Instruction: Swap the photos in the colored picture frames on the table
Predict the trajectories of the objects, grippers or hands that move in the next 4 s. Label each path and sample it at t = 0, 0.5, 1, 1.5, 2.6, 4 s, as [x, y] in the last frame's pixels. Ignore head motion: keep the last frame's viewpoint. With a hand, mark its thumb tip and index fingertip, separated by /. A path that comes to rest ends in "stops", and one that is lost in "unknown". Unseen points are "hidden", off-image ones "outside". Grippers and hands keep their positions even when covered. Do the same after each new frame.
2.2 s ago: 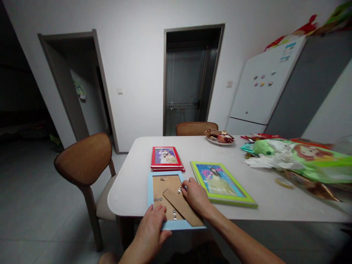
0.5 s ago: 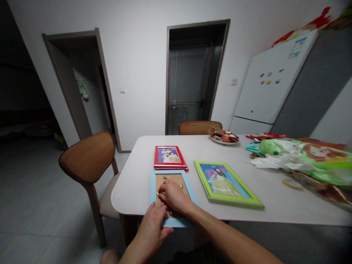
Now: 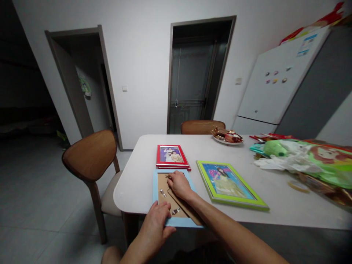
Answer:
light blue picture frame: [175, 196] [177, 195] [180, 196] [179, 196] [180, 197] [180, 202]
brown backing board of the blue frame: [175, 195] [176, 194] [150, 189] [138, 192] [133, 191] [133, 191]
pink wedding photo with cream insert sheet: hidden hidden [179, 193] [179, 194] [161, 192] [174, 180]
left hand: [172, 230]/[174, 206] [174, 228]/[174, 208] [140, 190]/[134, 180] [129, 191]/[127, 180] [140, 204]/[144, 190] [170, 197]/[171, 195]
right hand: [169, 178]/[169, 179] [177, 193]/[173, 184] [178, 184]/[176, 178] [197, 192]/[195, 179] [195, 193]/[192, 183] [188, 181]/[185, 171]

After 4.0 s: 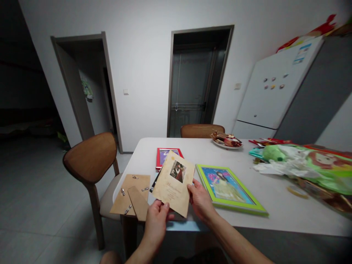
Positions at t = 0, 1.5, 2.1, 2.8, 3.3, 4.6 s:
light blue picture frame: [179, 205] [179, 200] stops
brown backing board of the blue frame: [133, 194] [133, 194] [135, 194] [176, 197] stops
pink wedding photo with cream insert sheet: [174, 183] [178, 199] [180, 198] hidden hidden hidden
left hand: [169, 200]/[170, 198] [178, 241]/[176, 217] [124, 215]/[125, 199] [172, 224]/[172, 209] [170, 216]/[173, 215] [176, 229]/[174, 208]
right hand: [187, 184]/[184, 174] [174, 190]/[176, 190] [136, 217]/[140, 202] [196, 215]/[186, 204] [198, 217]/[187, 206] [186, 215]/[178, 213]

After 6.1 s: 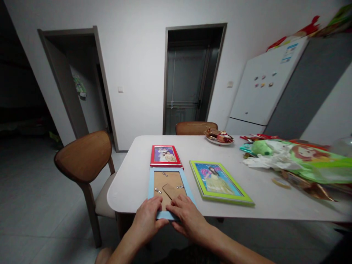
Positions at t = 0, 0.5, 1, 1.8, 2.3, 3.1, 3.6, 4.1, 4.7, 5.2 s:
light blue picture frame: [170, 191] [170, 192] [170, 192] [170, 196] [170, 197] [174, 188] [204, 172] [218, 177] stops
pink wedding photo with cream insert sheet: hidden hidden hidden hidden hidden hidden [204, 170] [218, 177] stops
red picture frame: [165, 155] [165, 155] [165, 155] [165, 155] [165, 155] [165, 155] [165, 155] [165, 155] [164, 154] [157, 170]
purple wedding photo with cream insert sheet: [165, 155] [165, 155] [165, 155] [165, 155] [165, 155] [165, 155] [165, 155] [165, 155] [164, 153] [158, 169]
left hand: [166, 220]/[165, 202] [166, 222]/[165, 203] [167, 224]/[165, 207] [167, 231]/[166, 207] [167, 230]/[167, 209] [176, 221]/[179, 210] [198, 183]/[186, 167] [205, 195]/[202, 183] [168, 182]/[164, 177] [153, 179]/[152, 176]
right hand: [174, 223]/[167, 211] [168, 196]/[162, 194] [158, 192]/[155, 195] [168, 175]/[168, 173] [167, 175]/[166, 175] [193, 176]/[191, 173] [215, 172]/[216, 165] [227, 168]/[226, 166] [168, 167]/[166, 161] [160, 191]/[158, 185]

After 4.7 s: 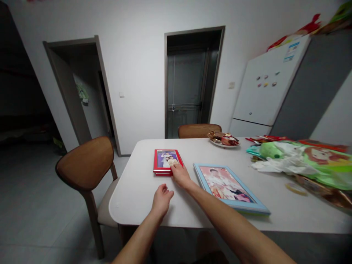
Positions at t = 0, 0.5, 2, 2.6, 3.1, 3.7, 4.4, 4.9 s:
red picture frame: [168, 160] [161, 178] [171, 206] [171, 205] [172, 205] [171, 204] [174, 204] [176, 205]
brown backing board of the red frame: hidden hidden [170, 207] [169, 205] [170, 204] [169, 205] [172, 203] [161, 200]
purple wedding photo with cream insert sheet: [168, 159] [161, 177] hidden hidden hidden hidden hidden [179, 184]
left hand: [172, 190]/[168, 184] [157, 188]/[156, 185] [167, 244]/[165, 229] [170, 240]/[167, 224] [169, 241]/[166, 216] [170, 241]/[165, 216] [171, 236]/[167, 215] [154, 205]/[149, 191]
right hand: [172, 174]/[170, 167] [165, 201]/[162, 195] [186, 199]/[182, 200] [175, 223]/[170, 226] [159, 199]/[158, 199] [164, 188]/[165, 187] [179, 208]/[174, 196] [170, 205]/[166, 192]

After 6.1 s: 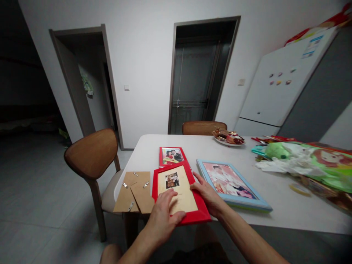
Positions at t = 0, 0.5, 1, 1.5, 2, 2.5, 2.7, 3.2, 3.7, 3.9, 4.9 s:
brown backing board of the red frame: [135, 191] [135, 191] [135, 191] [135, 191] [135, 191] [135, 191] [135, 191] [135, 191] [135, 191] [134, 191] [176, 192]
purple wedding photo with cream insert sheet: [176, 190] [173, 183] [148, 190] [151, 192] [150, 189] [162, 181] [179, 188] [178, 190] [176, 193] [176, 194] hidden
left hand: [182, 213]/[178, 193] [183, 203]/[186, 185] [135, 199]/[131, 188] [135, 206]/[135, 197] [154, 212]/[157, 195] [153, 184]/[155, 177] [159, 192]/[153, 179] [169, 214]/[171, 200] [170, 213]/[173, 204] [149, 214]/[151, 197] [171, 216]/[171, 200]
right hand: [191, 185]/[191, 172] [187, 180]/[189, 166] [194, 193]/[189, 183] [193, 194]/[189, 185] [165, 187]/[163, 174] [172, 180]/[167, 176] [187, 184]/[181, 174] [186, 182]/[180, 175] [183, 184]/[185, 179] [179, 184]/[180, 175] [196, 210]/[187, 196]

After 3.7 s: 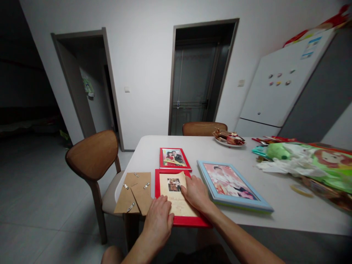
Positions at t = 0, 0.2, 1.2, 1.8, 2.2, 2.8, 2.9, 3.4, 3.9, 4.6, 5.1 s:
brown backing board of the red frame: [135, 192] [135, 193] [177, 193] [175, 194] [175, 194] [175, 195] [175, 194] [175, 194] [173, 194] [175, 197] [175, 191]
left hand: [171, 215]/[174, 206] [150, 216]/[152, 199] [172, 218]/[172, 202] [171, 216]/[170, 204] [172, 229]/[170, 211] [173, 228]/[170, 211] [172, 228]/[170, 210] [173, 228]/[170, 206] [172, 227]/[170, 204] [169, 233]/[165, 204] [173, 221]/[178, 205]
right hand: [183, 185]/[186, 181] [180, 185]/[181, 176] [197, 211]/[187, 198] [187, 211]/[182, 199] [187, 199]/[182, 194] [187, 194]/[184, 193] [182, 206]/[176, 205] [177, 210]/[170, 209] [164, 195]/[161, 196] [169, 174]/[172, 176] [192, 173]/[188, 171]

